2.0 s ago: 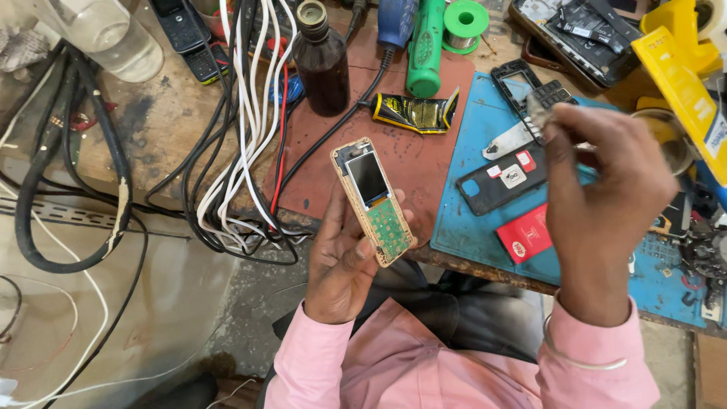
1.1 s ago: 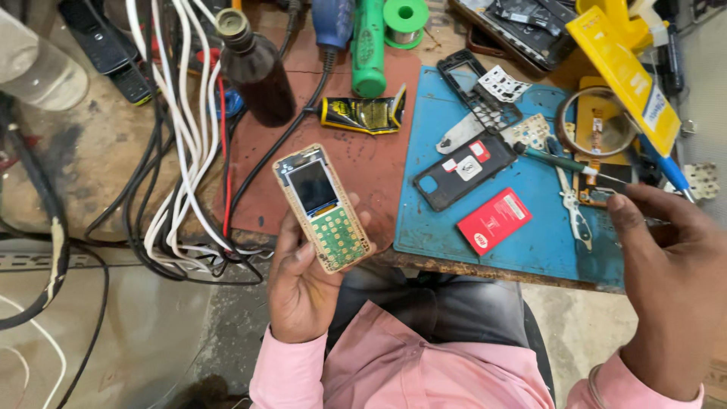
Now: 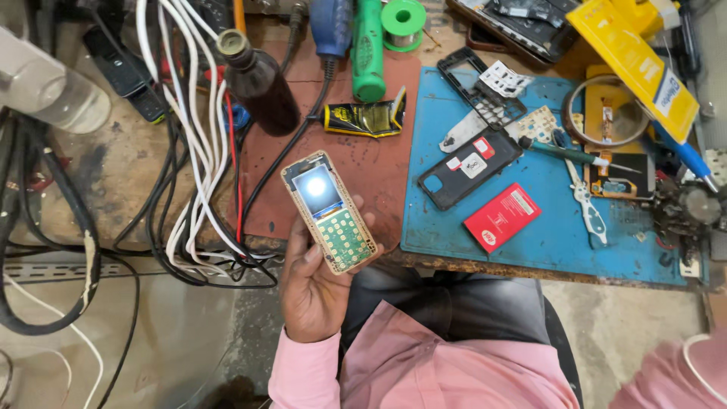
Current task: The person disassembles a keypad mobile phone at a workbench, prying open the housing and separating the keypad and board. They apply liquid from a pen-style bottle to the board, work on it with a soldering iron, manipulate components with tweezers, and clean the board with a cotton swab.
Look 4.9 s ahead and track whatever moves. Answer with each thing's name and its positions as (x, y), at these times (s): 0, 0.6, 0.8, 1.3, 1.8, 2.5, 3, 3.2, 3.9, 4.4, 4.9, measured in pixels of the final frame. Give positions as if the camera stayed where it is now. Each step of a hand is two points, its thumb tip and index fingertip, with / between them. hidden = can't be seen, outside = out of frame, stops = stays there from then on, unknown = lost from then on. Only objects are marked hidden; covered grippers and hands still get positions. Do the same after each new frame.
gold phone housing: (328, 212) (320, 218) (318, 219) (319, 217) (337, 211) (343, 228) (340, 219) (341, 221) (357, 226) (355, 233) (354, 232)
green circuit board with screen: (331, 215) (323, 221) (321, 221) (321, 219) (338, 213) (345, 233) (341, 224) (343, 225) (358, 231) (355, 240) (355, 238)
flat metal pry tool: hidden hidden hidden hidden hidden (502, 251) (481, 265) (480, 274) (480, 255) (459, 233) (453, 230)
left hand: (313, 249)/(315, 194) (304, 253)/(306, 199) (303, 253)/(305, 199) (305, 250)/(306, 197) (323, 245)/(326, 193) (294, 237)/(346, 208) (283, 231)/(352, 208) (282, 232)/(346, 207) (354, 248)/(360, 208) (375, 259)/(358, 213) (355, 261)/(357, 210)

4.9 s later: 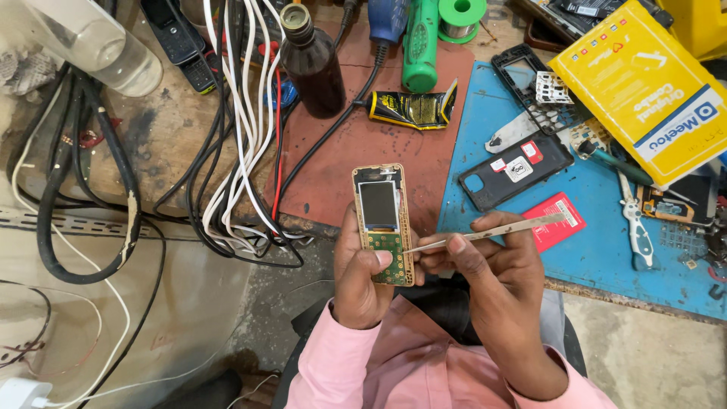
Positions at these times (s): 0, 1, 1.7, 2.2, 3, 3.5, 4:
gold phone housing: (383, 225) (416, 256) (413, 252) (401, 240) (411, 235) (431, 231) (429, 229)
green circuit board with screen: (383, 231) (416, 256) (408, 259) (405, 245) (422, 245) (416, 246) (410, 241)
flat metal pry tool: (485, 234) (476, 191) (495, 204) (480, 214) (485, 216) (470, 228) (488, 234)
left hand: (381, 253)/(387, 202) (398, 234)/(414, 215) (386, 225)/(415, 217) (383, 210)/(403, 205) (360, 211)/(397, 204) (362, 216)/(426, 202) (416, 248)/(430, 214)
right hand: (464, 241)/(476, 223) (441, 221)/(427, 202) (446, 235)/(434, 220) (441, 228)/(432, 219) (449, 234)/(440, 228) (434, 238)/(434, 220) (438, 245)/(445, 228)

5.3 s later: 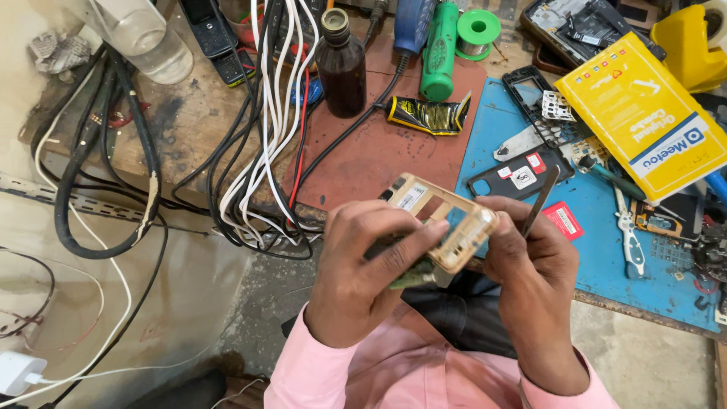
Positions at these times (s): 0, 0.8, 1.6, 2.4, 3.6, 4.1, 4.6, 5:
gold phone housing: (437, 220) (467, 243) (460, 250) (444, 242) (340, 193) (361, 196) (368, 190) (371, 201)
green circuit board with screen: (409, 270) (447, 292) (432, 282) (444, 251) (381, 209) (399, 221) (391, 220) (391, 226)
flat metal pry tool: (537, 208) (517, 211) (523, 242) (519, 218) (510, 197) (444, 142) (452, 161) (456, 174)
left hand: (418, 262)/(439, 223) (441, 287)/(476, 278) (393, 295)/(405, 268) (418, 278)/(423, 249) (335, 230)/(348, 209) (349, 230)/(365, 210) (358, 221)/(353, 220) (370, 237)/(360, 240)
right hand: (503, 220)/(481, 206) (491, 244)/(466, 223) (480, 269)/(464, 238) (483, 253)/(470, 242) (465, 212)/(457, 197) (433, 157)/(418, 151) (418, 182)/(435, 153) (423, 194)/(443, 166)

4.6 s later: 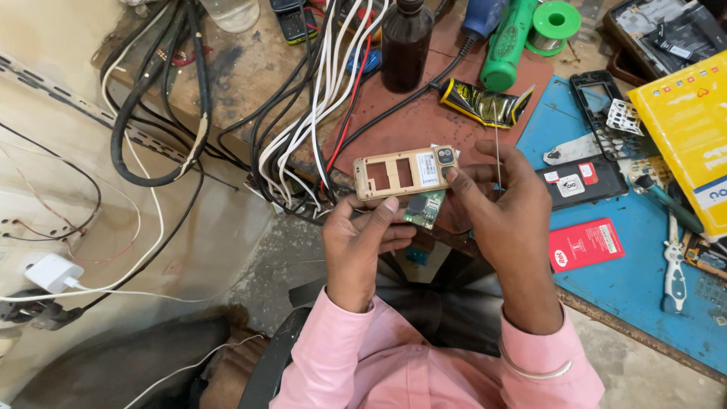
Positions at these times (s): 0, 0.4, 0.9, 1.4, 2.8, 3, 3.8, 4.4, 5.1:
flat metal pry tool: (498, 159) (500, 172) (553, 174) (528, 174) (493, 188) stops
metal tweezers: hidden hidden hidden hidden hidden hidden hidden (503, 320) (568, 295)
left hand: (387, 204)/(382, 202) (395, 221)/(385, 224) (390, 243)/(396, 247) (389, 240)/(397, 243) (452, 288)/(441, 312) (438, 269)/(447, 283) (345, 275)/(357, 268) (435, 317)/(442, 329) (313, 215)/(334, 204)
right hand: (455, 175)/(479, 149) (459, 188)/(485, 164) (532, 207)/(526, 179) (519, 206)/(517, 176) outside outside outside (538, 342)/(527, 309) (589, 304)/(556, 284)

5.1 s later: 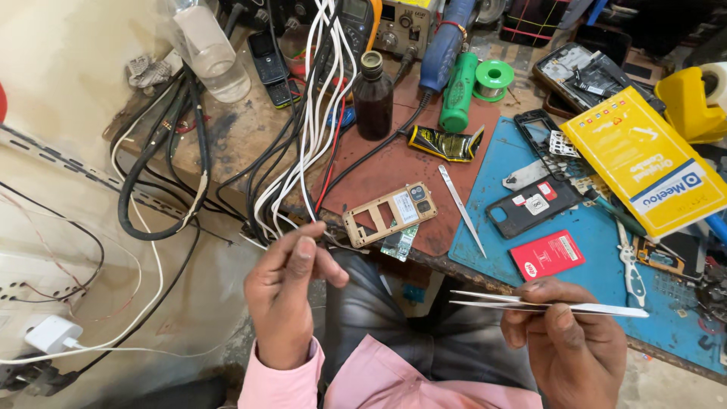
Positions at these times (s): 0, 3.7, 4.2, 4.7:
metal tweezers: (548, 306) (579, 340) (571, 342) (570, 330)
right hand: (567, 312)/(536, 297) (587, 332)/(551, 313) (582, 339)/(541, 311) (582, 322)/(549, 301)

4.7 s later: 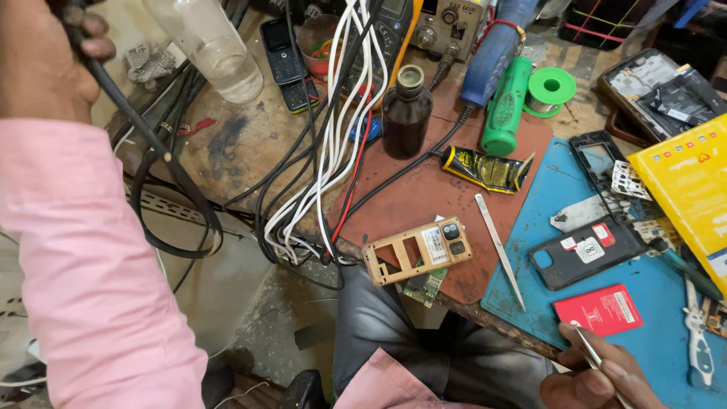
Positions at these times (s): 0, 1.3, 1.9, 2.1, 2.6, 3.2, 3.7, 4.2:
metal tweezers: (598, 361) (669, 400) (664, 404) (666, 406) outside (451, 368) (433, 355) (434, 347)
hot air gun with black hose: hidden (421, 282) (420, 287) (423, 287) (423, 300) (426, 304) (419, 301) (421, 299)
right hand: (613, 355)/(576, 325) (629, 366)/(640, 346) (629, 369)/(644, 351) (630, 373)/(646, 350) (538, 389)/(532, 364) (426, 332)/(437, 303) (417, 320)/(430, 292) (423, 319)/(423, 288)

